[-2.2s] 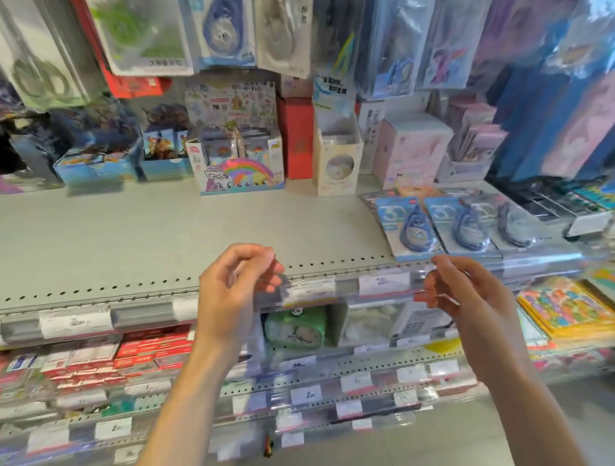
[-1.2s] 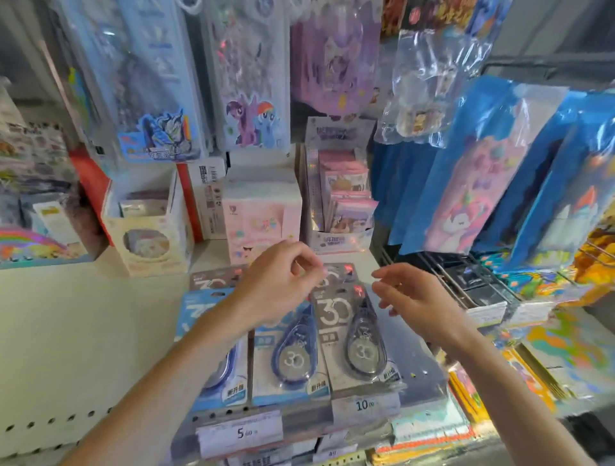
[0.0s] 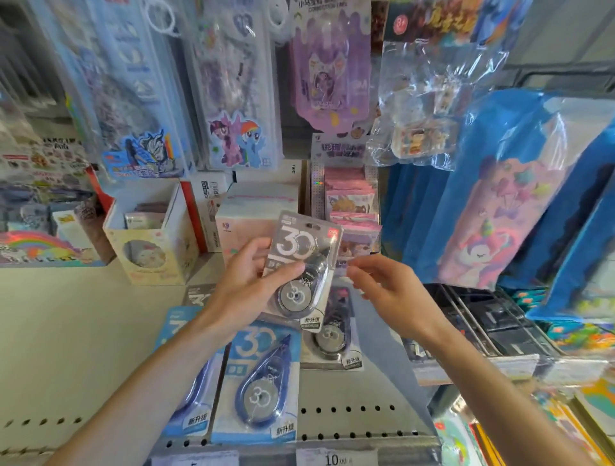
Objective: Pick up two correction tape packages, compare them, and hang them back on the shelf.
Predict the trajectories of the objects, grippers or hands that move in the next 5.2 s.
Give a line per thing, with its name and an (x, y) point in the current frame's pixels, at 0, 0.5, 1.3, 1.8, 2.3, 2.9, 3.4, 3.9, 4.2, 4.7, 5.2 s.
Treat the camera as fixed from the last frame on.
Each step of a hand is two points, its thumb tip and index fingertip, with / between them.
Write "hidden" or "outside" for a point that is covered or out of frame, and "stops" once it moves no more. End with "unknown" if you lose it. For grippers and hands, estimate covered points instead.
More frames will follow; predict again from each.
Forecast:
gray correction tape package: (301, 271) (280, 274) (292, 267) (219, 290) hidden outside outside outside hidden hidden hidden
gray correction tape package: (332, 329) (349, 323) (389, 284) (339, 282) (19, 362) outside outside outside outside outside outside
left hand: (308, 268)/(288, 243) (283, 270)/(270, 250) (292, 261)/(279, 244) (220, 289)/(204, 261) outside outside outside outside outside outside outside
right hand: (350, 267)/(345, 266) (346, 323)/(361, 285) (394, 306)/(408, 287) (344, 307)/(350, 284) outside/(96, 348) outside outside outside outside outside outside

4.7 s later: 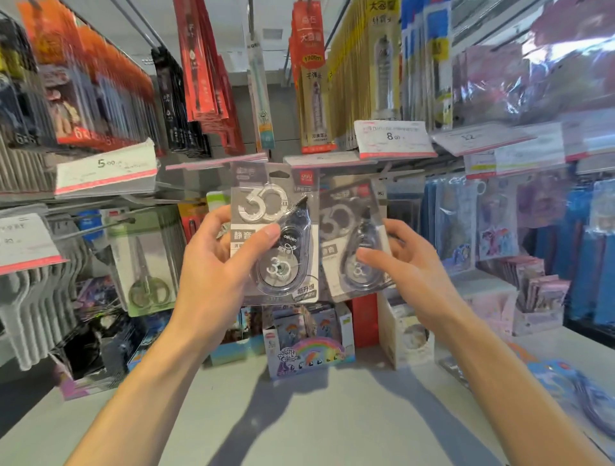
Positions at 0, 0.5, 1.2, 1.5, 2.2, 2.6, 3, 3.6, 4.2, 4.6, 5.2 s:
gray correction tape package: (275, 233) (269, 233) (284, 260) (320, 262) (350, 247) (334, 227) (327, 228) (313, 227) (308, 228) (305, 232) (305, 232)
gray correction tape package: (354, 240) (338, 231) (325, 238) hidden hidden hidden hidden hidden hidden hidden hidden
left hand: (271, 230)/(259, 208) (266, 229)/(253, 207) (287, 259)/(272, 242) (322, 263)/(309, 248) (312, 211)/(302, 190) (298, 199)/(296, 181) (296, 220)/(295, 197) (245, 241)/(214, 226) (252, 239)/(216, 218) (237, 273)/(215, 254) (327, 426)/(332, 426)
right hand: (360, 251)/(363, 229) (333, 227)/(337, 210) (344, 250)/(342, 239) (334, 279)/(341, 258) (365, 255)/(370, 238) (343, 226)/(353, 205) (335, 226)/(346, 210) (324, 226)/(332, 219) (316, 231)/(325, 228) (335, 266)/(339, 259) (497, 398)/(490, 396)

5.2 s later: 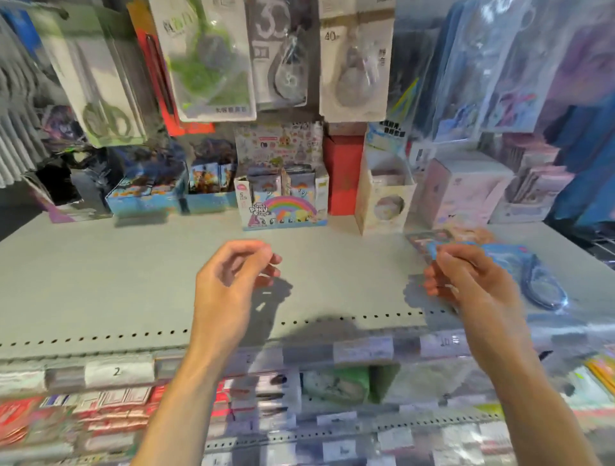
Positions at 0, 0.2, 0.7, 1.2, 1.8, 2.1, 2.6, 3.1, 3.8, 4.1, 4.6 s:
blue correction tape package: hidden hidden (525, 280) (514, 285) (497, 222) (480, 209) (480, 211) (494, 216) (498, 208) (486, 211) (356, 220)
orange correction tape package: (469, 235) (469, 235) (469, 235) (469, 235) (469, 235) (483, 260) (513, 260) (548, 220) (542, 206) (554, 207) (467, 221)
left hand: (266, 251)/(271, 251) (362, 253)/(370, 253) (499, 237)/(504, 236) (499, 244)/(487, 242) (517, 219)/(482, 204) (490, 208)/(464, 196) (487, 212)/(468, 199) (507, 214)/(485, 203) (516, 216)/(494, 198) (504, 220)/(478, 200) (368, 235)/(348, 210)
right hand: (442, 256)/(436, 254) (501, 254)/(502, 253) (556, 246)/(553, 244) (524, 243)/(530, 249) (535, 199)/(526, 204) (496, 246)/(489, 233) (517, 259)/(513, 241) (565, 202)/(562, 198) (563, 223)/(547, 219) (568, 229)/(559, 217) (472, 248)/(473, 232)

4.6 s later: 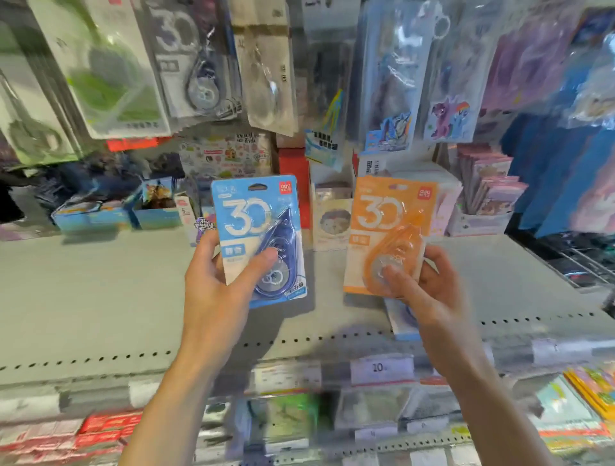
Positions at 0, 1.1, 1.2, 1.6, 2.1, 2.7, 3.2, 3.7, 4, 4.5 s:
blue correction tape package: (259, 240) (18, 78) (16, 74) outside outside outside outside (58, 54) (160, 95) (241, 109)
orange correction tape package: (388, 237) (131, 45) (113, 22) outside (105, 6) (133, 37) (138, 45) outside stops
left hand: (272, 256)/(251, 229) (50, 107)/(11, 62) (48, 104)/(2, 56) (16, 29)/outside outside (21, 15)/outside (24, 17)/outside (62, 78)/(46, 37) (138, 101)/(130, 73) (133, 30)/(134, 5)
right hand: (390, 267)/(398, 249) (206, 106)/(232, 84) (203, 94)/(229, 70) (203, 75)/(234, 45) (200, 79)/(208, 49) (192, 76)/(227, 60) (204, 83)/(215, 78) (157, 118)/(156, 99) (172, 137)/(194, 126) (250, 133)/(258, 121)

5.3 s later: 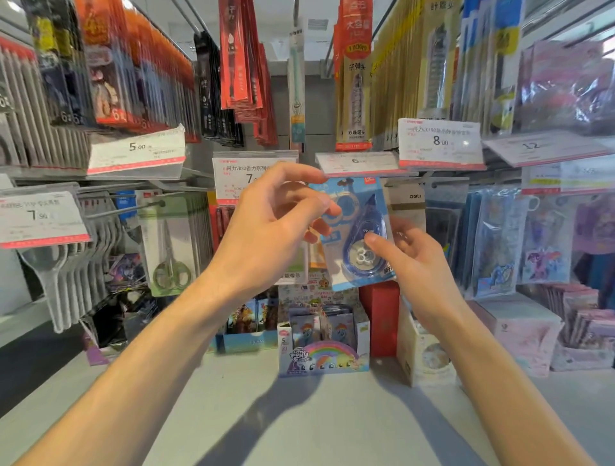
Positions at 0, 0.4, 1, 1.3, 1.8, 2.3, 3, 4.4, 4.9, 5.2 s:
blue correction tape package: (357, 232) (343, 234) (335, 226) (335, 228) stops
blue correction tape package: hidden hidden hidden hidden outside outside (554, 464) (490, 380) (510, 372) (533, 387)
gray correction tape package: hidden hidden hidden hidden hidden (485, 392) (485, 392) (520, 412) (547, 374) (529, 383)
left hand: (324, 198)/(326, 182) (283, 238)/(276, 236) (269, 235)/(245, 221) (262, 244)/(245, 226) (241, 378)/(240, 380) outside (513, 425)/(499, 423) (480, 374)/(462, 370) (502, 369)/(486, 357) (558, 390)/(517, 368)
right hand: (368, 236)/(371, 218) (353, 242)/(361, 230) (338, 231)/(347, 239) (350, 253)/(349, 248) (440, 394)/(435, 396) outside (545, 406)/(547, 409) (539, 423)/(525, 384) (583, 380)/(561, 355) (564, 384)/(553, 362)

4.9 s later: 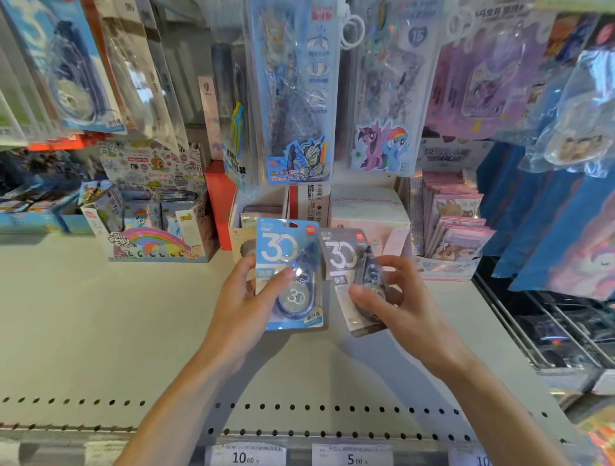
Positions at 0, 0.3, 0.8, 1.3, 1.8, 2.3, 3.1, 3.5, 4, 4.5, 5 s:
blue correction tape package: (289, 274) (304, 291) (249, 284) (9, 259) outside outside outside outside outside outside (78, 118)
gray correction tape package: (357, 281) (345, 287) (322, 284) (88, 274) outside outside outside outside outside outside hidden
left hand: (290, 271)/(282, 257) (330, 297)/(314, 272) (262, 297)/(251, 267) (30, 280)/(29, 242) outside outside outside outside outside outside outside
right hand: (355, 289)/(372, 262) (358, 292)/(363, 269) (336, 298)/(339, 278) (110, 291)/(141, 266) (12, 250)/(37, 222) (4, 116)/(57, 90) outside/(27, 41) outside/(23, 25) (64, 96)/(81, 91) outside/(27, 141) (88, 149)/(114, 134)

